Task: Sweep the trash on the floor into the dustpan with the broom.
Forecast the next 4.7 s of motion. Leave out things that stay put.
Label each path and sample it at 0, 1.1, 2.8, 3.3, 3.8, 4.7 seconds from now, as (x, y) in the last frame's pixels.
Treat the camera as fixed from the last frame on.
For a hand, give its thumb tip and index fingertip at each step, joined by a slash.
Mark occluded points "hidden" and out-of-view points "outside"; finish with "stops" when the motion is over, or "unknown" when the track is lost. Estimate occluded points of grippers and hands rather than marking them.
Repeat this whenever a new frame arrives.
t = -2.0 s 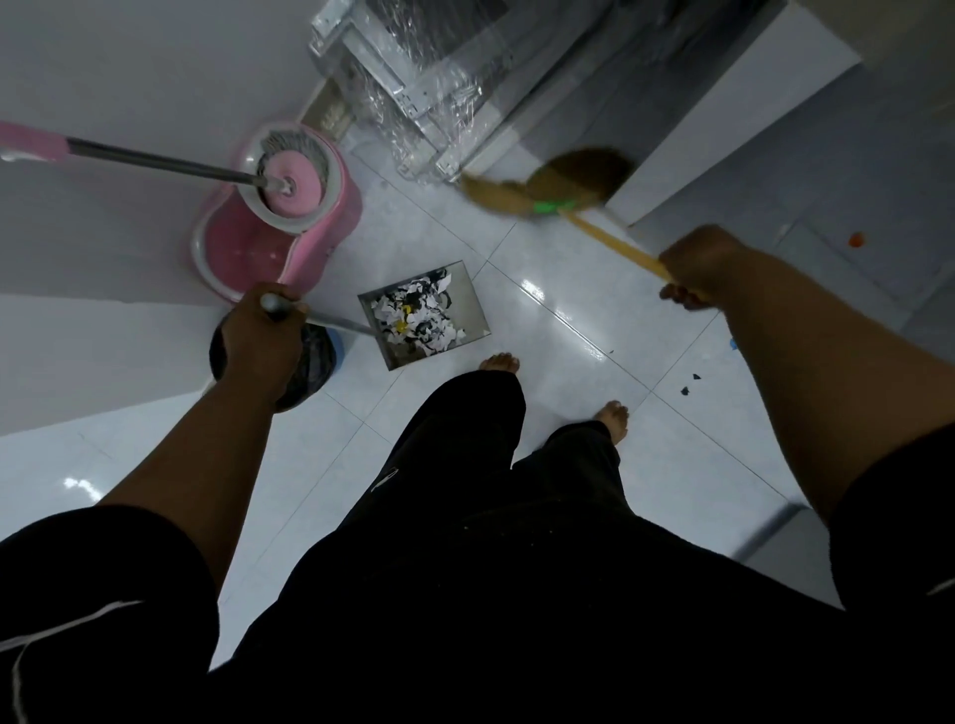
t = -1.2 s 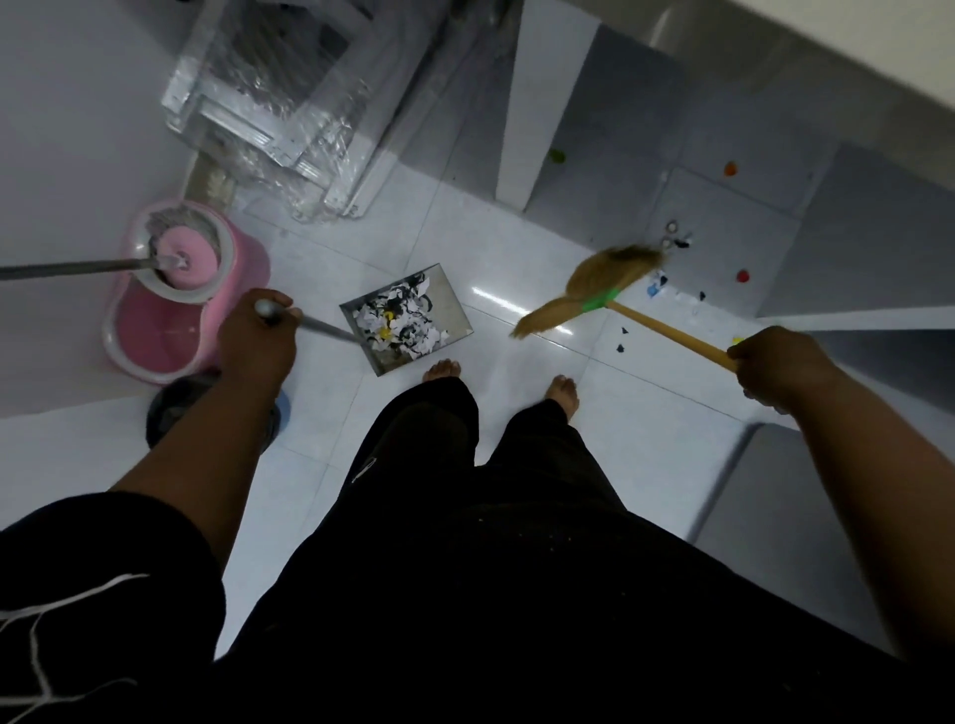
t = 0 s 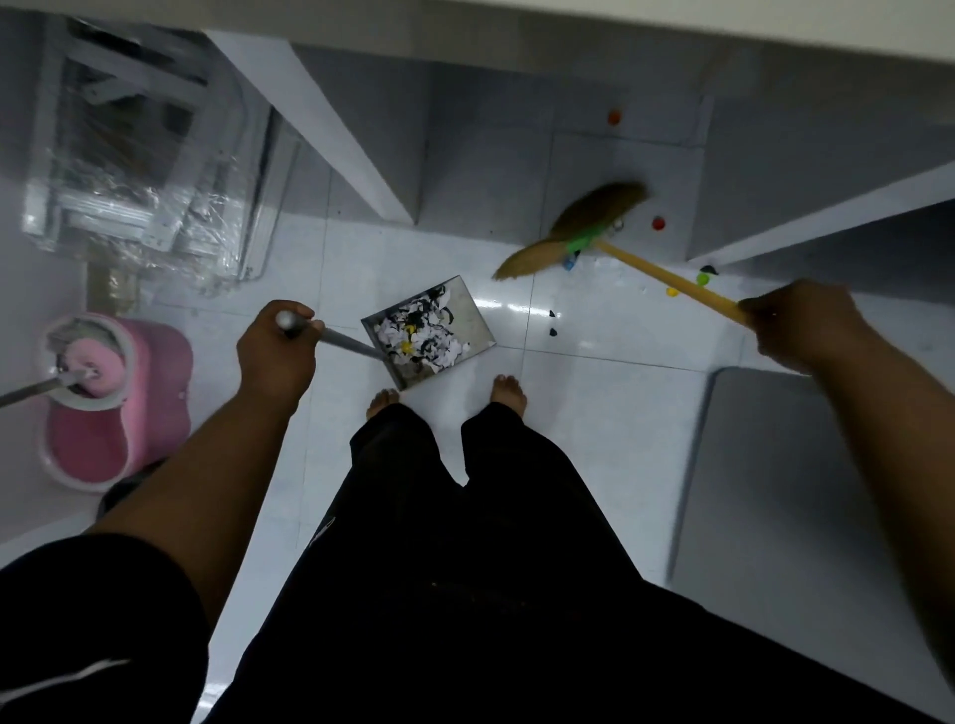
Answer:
straw broom with yellow handle: (603, 246) (568, 261) (558, 135) (612, 143) (573, 285) (705, 317)
long-handled metal dustpan: (427, 331) (434, 273) (483, 246) (481, 256) (480, 265) (492, 283)
red bottle cap: (658, 222) (660, 249) (657, 345) stops
white bottle cap: (550, 207) (550, 207) (550, 207) (589, 251) (628, 294) (616, 418)
white bottle cap: hidden (653, 261) (653, 261) (653, 261) (653, 261) (675, 287)
pile of black and white paper scraps: (419, 334) (427, 273) (479, 245) (477, 254) (474, 263) (487, 281)
left hand: (316, 323)/(312, 318) (369, 220)/(364, 212) (449, 162)/(447, 139) unknown
right hand: (765, 319)/(744, 301) (613, 401)/(618, 385) (573, 281)/(580, 265) (614, 246)/(620, 248) (536, 434)/(550, 419) (674, 489)/(690, 475)

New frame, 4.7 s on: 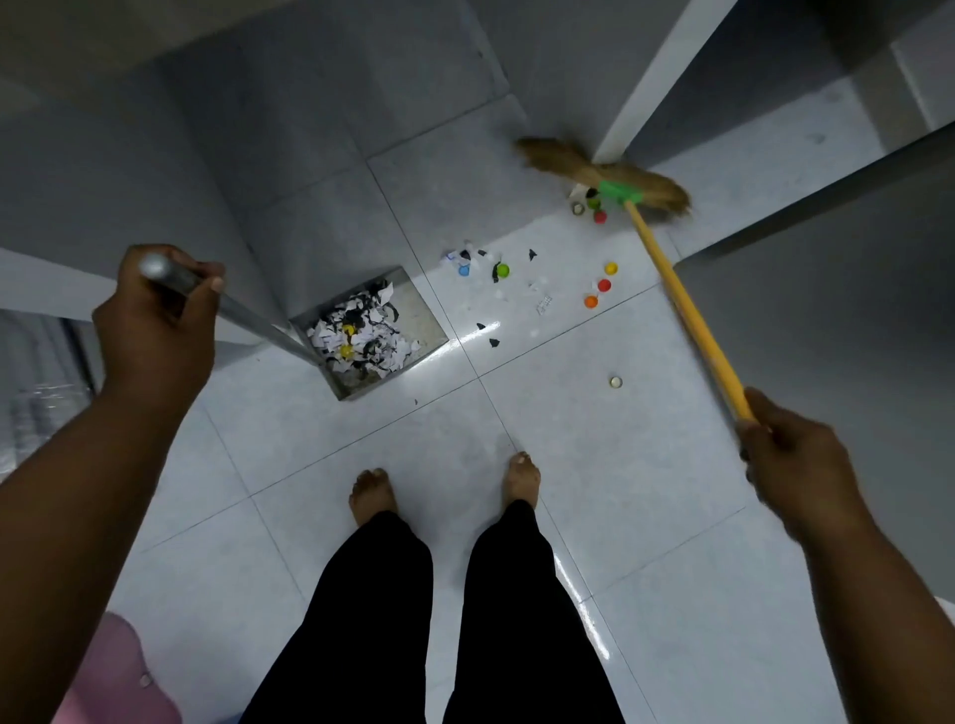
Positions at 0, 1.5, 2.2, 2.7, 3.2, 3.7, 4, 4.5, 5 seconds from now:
straw broom with yellow handle: (633, 213) (341, 316) (463, 314) (371, 306) (447, 353) (414, 415) (327, 436) (244, 409) (222, 421)
long-handled metal dustpan: (369, 333) (322, 350) (332, 365) (319, 374) (254, 395) (212, 454) (227, 458) (212, 458) (213, 448)
coral pink bottle cap: (600, 216) (506, 261) (407, 332) (338, 383) (252, 416) (204, 483) (228, 482) (207, 478) hidden
green bottle cap: (592, 202) (484, 274) hidden hidden hidden hidden hidden hidden hidden
blue bottle cap: (464, 270) (464, 270) (464, 270) (464, 270) (464, 270) (464, 270) (464, 270) (379, 424) hidden
white bottle cap: (577, 207) (478, 271) hidden hidden hidden hidden hidden hidden hidden
pile of black and white paper scraps: (361, 334) (318, 350) (324, 367) (305, 379) (242, 400) (203, 458) (216, 464) (199, 462) (204, 452)
left hand: (211, 271)/(191, 261) (201, 282)/(179, 274) (191, 326)/(162, 318) (190, 335)/(161, 326) (53, 366)/(9, 361) (32, 447)/outside (70, 456)/(59, 444) (54, 446)/(13, 443) (55, 440)/(39, 428)
right hand: (746, 428)/(746, 397) (645, 604)/(607, 557) (644, 522)/(621, 486) (700, 624)/(660, 569) (685, 713)/(663, 661) outside/(557, 687) outside/(455, 697) outside outside/(432, 702)

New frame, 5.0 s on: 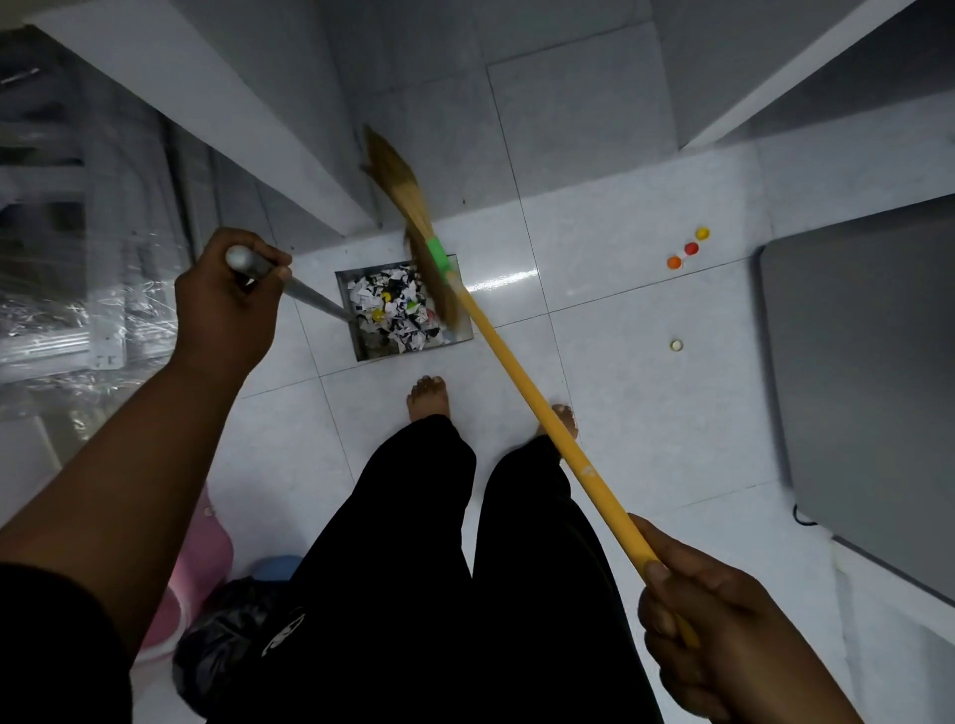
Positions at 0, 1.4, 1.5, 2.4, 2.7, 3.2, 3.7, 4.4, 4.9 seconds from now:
straw broom with yellow handle: (452, 279) (477, 190) (456, 215) (827, 202) (845, 243) (920, 251) (831, 355) (799, 305) (880, 300)
long-handled metal dustpan: (400, 307) (371, 314) (376, 315) (634, 288) (724, 283) (750, 286) (723, 314) (706, 316) (692, 316)
orange bottle cap: (673, 263) (673, 263) (673, 263) (673, 263) (673, 263) (652, 283) (610, 307) (583, 289) (571, 288)
red bottle cap: (691, 248) (691, 248) (691, 248) (691, 248) (691, 248) (631, 254) (582, 273) hidden hidden
yellow bottle cap: (701, 233) (701, 233) (701, 233) (701, 233) (701, 233) (632, 236) (586, 260) stops
blue bottle cap: hidden (423, 323) (429, 323) (634, 312) (695, 309) (708, 312) (689, 340) (673, 338) (667, 339)
white bottle cap: (676, 345) (676, 345) (676, 345) (676, 345) (676, 345) (676, 345) (642, 314) (594, 271) hidden
pile of black and white paper scraps: (392, 309) (361, 318) (367, 318) (622, 289) (712, 283) (739, 285) (711, 312) (695, 313) (677, 312)
left hand: (286, 269)/(277, 255) (249, 307)/(232, 298) (254, 302)/(235, 294) (556, 221)/(564, 204) (695, 211)/(699, 196) (735, 194)/(751, 188) (697, 222)/(718, 209) (691, 228)/(706, 224) (652, 256)/(659, 244)
right hand: (643, 565)/(615, 523) (622, 401)/(601, 366) (596, 405)/(573, 372) (901, 514)/(884, 494) (853, 461)/(857, 435) outside (874, 598)/(866, 593) (861, 570)/(845, 550) outside

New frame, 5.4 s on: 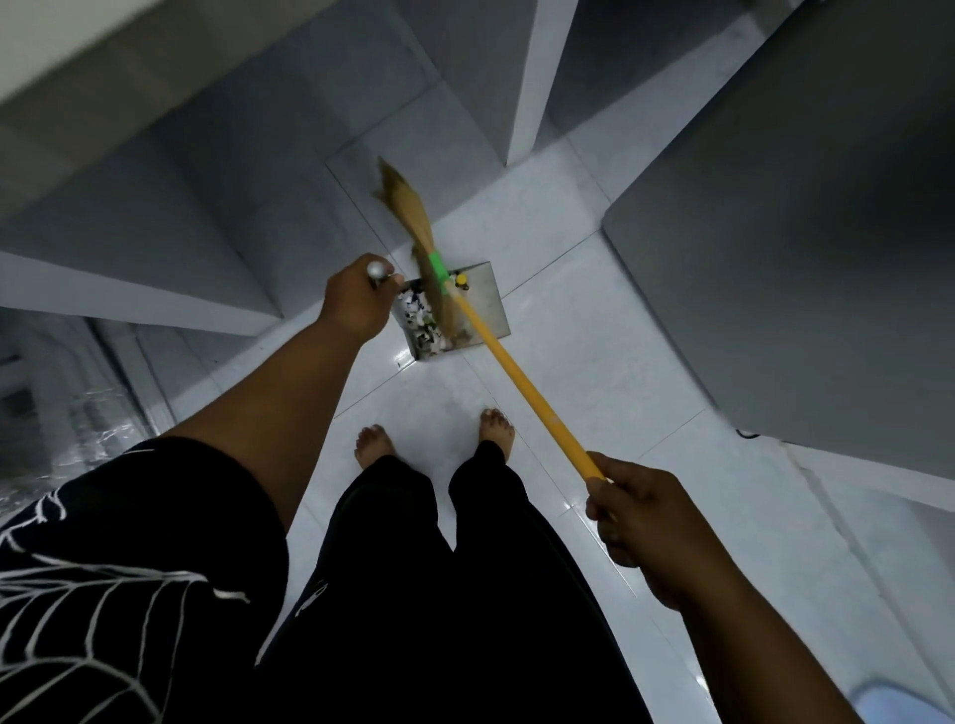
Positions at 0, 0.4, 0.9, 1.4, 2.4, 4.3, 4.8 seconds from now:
straw broom with yellow handle: (451, 288) (539, 251) (633, 118) (647, 77) outside hidden hidden
long-handled metal dustpan: (452, 311) (458, 313) (490, 261) (509, 169) (542, 54) outside (552, 17)
yellow bottle cap: (461, 279) (458, 277) (470, 255) (483, 231) hidden hidden hidden
pile of black and white paper scraps: (425, 319) (435, 319) (463, 281) (483, 196) (512, 58) outside (530, 24)
left hand: (397, 276)/(392, 276) (348, 290)/(347, 289) (319, 247)/(318, 248) (323, 141)/(325, 142) (474, 5)/outside (536, 2)/(526, 1) (478, 44)/(470, 34)
right hand: (590, 483)/(569, 468) (773, 535)/(745, 513) (913, 392)/(876, 368) (913, 298)/(890, 265) (766, 101)/(753, 96) unknown

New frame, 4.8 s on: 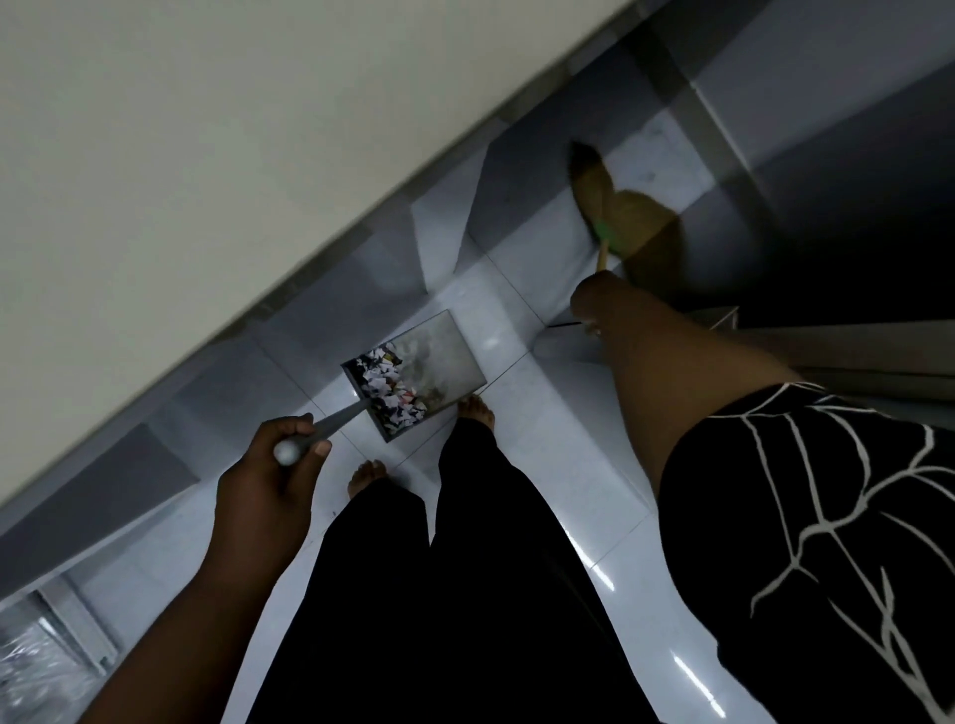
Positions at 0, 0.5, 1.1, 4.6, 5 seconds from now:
straw broom with yellow handle: hidden (480, 359) (387, 505) (445, 505) (375, 550)
long-handled metal dustpan: (413, 375) (294, 473) (243, 528) (254, 559) (239, 542)
pile of black and white paper scraps: (388, 390) (263, 490) (209, 544) (226, 578) (210, 562)
left hand: (323, 444)/(313, 432) (214, 523)/(202, 517) (169, 541)/(162, 540) (142, 540)/(122, 559) (141, 533)/(137, 536)

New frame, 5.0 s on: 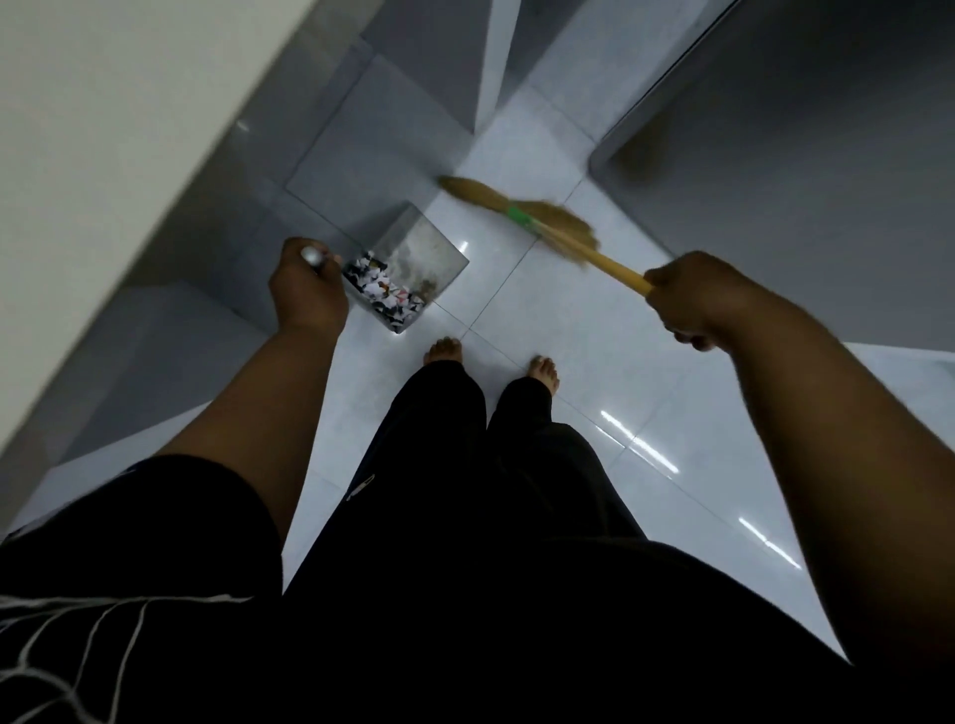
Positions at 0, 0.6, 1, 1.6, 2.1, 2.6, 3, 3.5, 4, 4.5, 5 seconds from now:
straw broom with yellow handle: (537, 227) (531, 218) (399, 234) (448, 247) (463, 241) (583, 315) (504, 250) (542, 243) (615, 309) (583, 449) (563, 721)
long-handled metal dustpan: (404, 267) (390, 290) (386, 298) (356, 324) (371, 311) (435, 296) (441, 290) (426, 293) (430, 326) (443, 440) (477, 684)
pile of black and white paper scraps: (384, 288) (367, 308) (361, 311) (337, 344) (345, 324) (407, 297) (413, 287) (394, 303) (406, 349) (441, 472) (489, 711)
left hand: (321, 264)/(323, 258) (307, 272)/(308, 267) (303, 270)/(304, 263) (269, 325)/(261, 319) (282, 300)/(277, 293) (362, 262)/(368, 255) (372, 248)/(378, 242) (334, 266)/(331, 260) (332, 347)/(322, 342) (371, 548)/(365, 545) outside
right hand: (662, 297)/(646, 300) (620, 320)/(611, 313) (627, 329)/(598, 307) (561, 347)/(550, 321) (666, 388)/(643, 356) (643, 460)/(645, 455) (638, 456)/(625, 410) (672, 407)/(628, 395) (704, 255)/(700, 252) (604, 375)/(611, 363) (551, 693)/(544, 684)

